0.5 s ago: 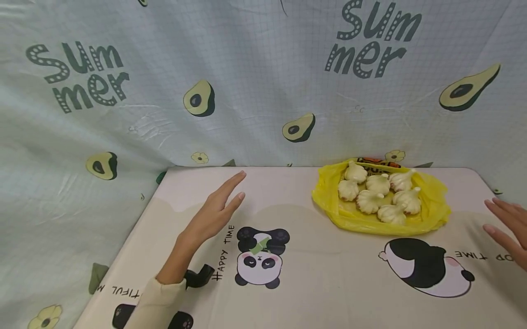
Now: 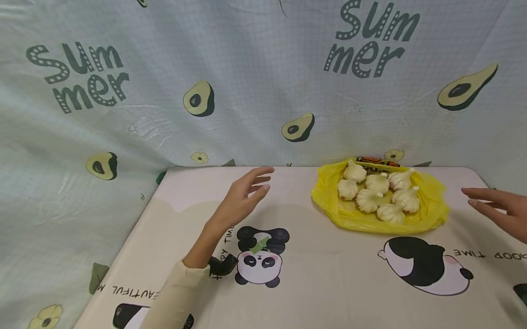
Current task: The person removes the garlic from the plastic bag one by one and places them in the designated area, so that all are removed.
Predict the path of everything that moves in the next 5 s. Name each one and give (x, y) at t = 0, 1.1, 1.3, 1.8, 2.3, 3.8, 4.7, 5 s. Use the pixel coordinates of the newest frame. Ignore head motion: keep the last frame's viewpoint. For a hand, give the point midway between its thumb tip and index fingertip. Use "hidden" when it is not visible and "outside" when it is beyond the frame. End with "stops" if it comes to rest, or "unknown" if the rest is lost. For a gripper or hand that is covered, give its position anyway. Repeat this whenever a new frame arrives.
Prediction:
white garlic bulb: (348, 189) (348, 189) (348, 189) (348, 189) (348, 189) (346, 192) (337, 193) (326, 196)
left hand: (269, 178) (326, 176) (333, 176) (344, 175) (352, 177) (350, 182) (341, 181) (332, 185)
right hand: (460, 194) (426, 203) (425, 203) (429, 204) (427, 204) (425, 204) stops

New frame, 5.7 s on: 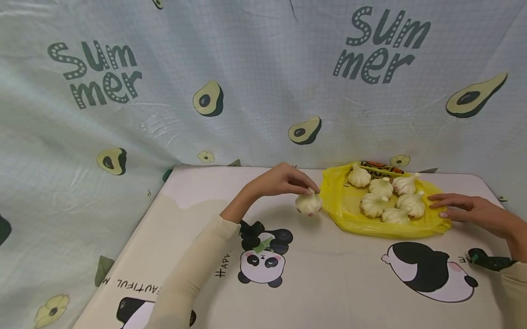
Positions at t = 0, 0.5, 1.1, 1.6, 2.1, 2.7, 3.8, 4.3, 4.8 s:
white garlic bulb: (309, 203) (291, 201) (275, 196) (262, 187) (251, 181) (248, 181) (250, 176) (250, 171) (251, 171)
left hand: (310, 193) (292, 193) (275, 187) (261, 178) (249, 170) (245, 169) (247, 164) (248, 162) (260, 154)

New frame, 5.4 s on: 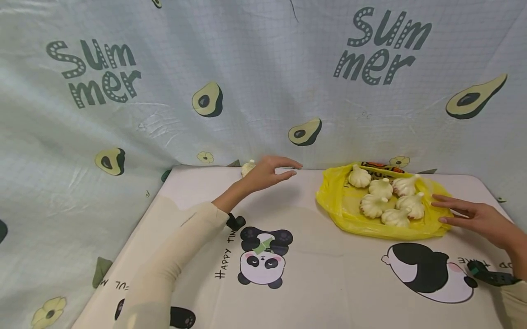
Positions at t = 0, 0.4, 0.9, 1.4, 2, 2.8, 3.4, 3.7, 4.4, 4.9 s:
left hand: (295, 171) (314, 182) (331, 184) (353, 191) (373, 191) (383, 202) (382, 203) (383, 202) (388, 198) (377, 203)

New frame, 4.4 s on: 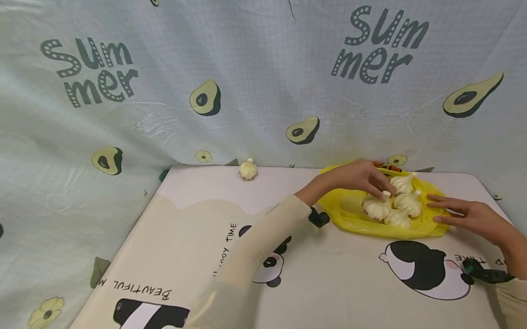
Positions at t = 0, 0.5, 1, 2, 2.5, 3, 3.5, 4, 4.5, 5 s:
white garlic bulb: (377, 207) (365, 212) (349, 215) (312, 210) (302, 208) (296, 202) (287, 197) (283, 188) (277, 181) (275, 180)
left hand: (386, 198) (375, 203) (356, 206) (314, 202) (304, 200) (296, 193) (287, 188) (282, 180) (276, 172) (274, 172)

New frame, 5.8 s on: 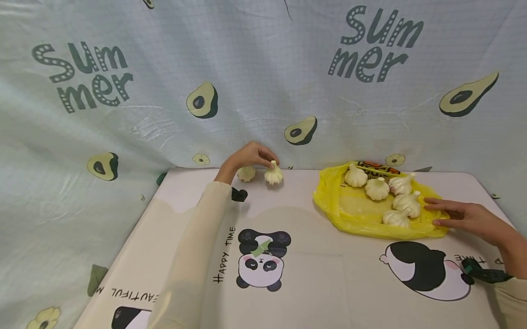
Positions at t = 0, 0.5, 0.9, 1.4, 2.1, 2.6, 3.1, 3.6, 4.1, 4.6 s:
left hand: (273, 166) (273, 163) (271, 162) (269, 165) (266, 166) (268, 166) (268, 158) (287, 163) (309, 176) (326, 186)

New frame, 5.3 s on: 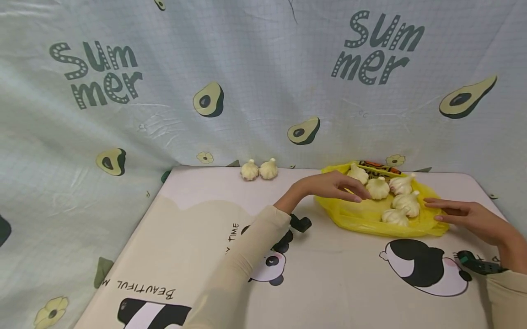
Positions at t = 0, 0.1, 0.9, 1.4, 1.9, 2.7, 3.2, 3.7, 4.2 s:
white garlic bulb: (395, 218) (395, 218) (395, 218) (395, 218) (390, 214) (382, 207) (362, 206) (354, 202) (344, 201)
left hand: (361, 200) (365, 201) (397, 204) (404, 207) (400, 208) (387, 199) (369, 197) (361, 196) (349, 194)

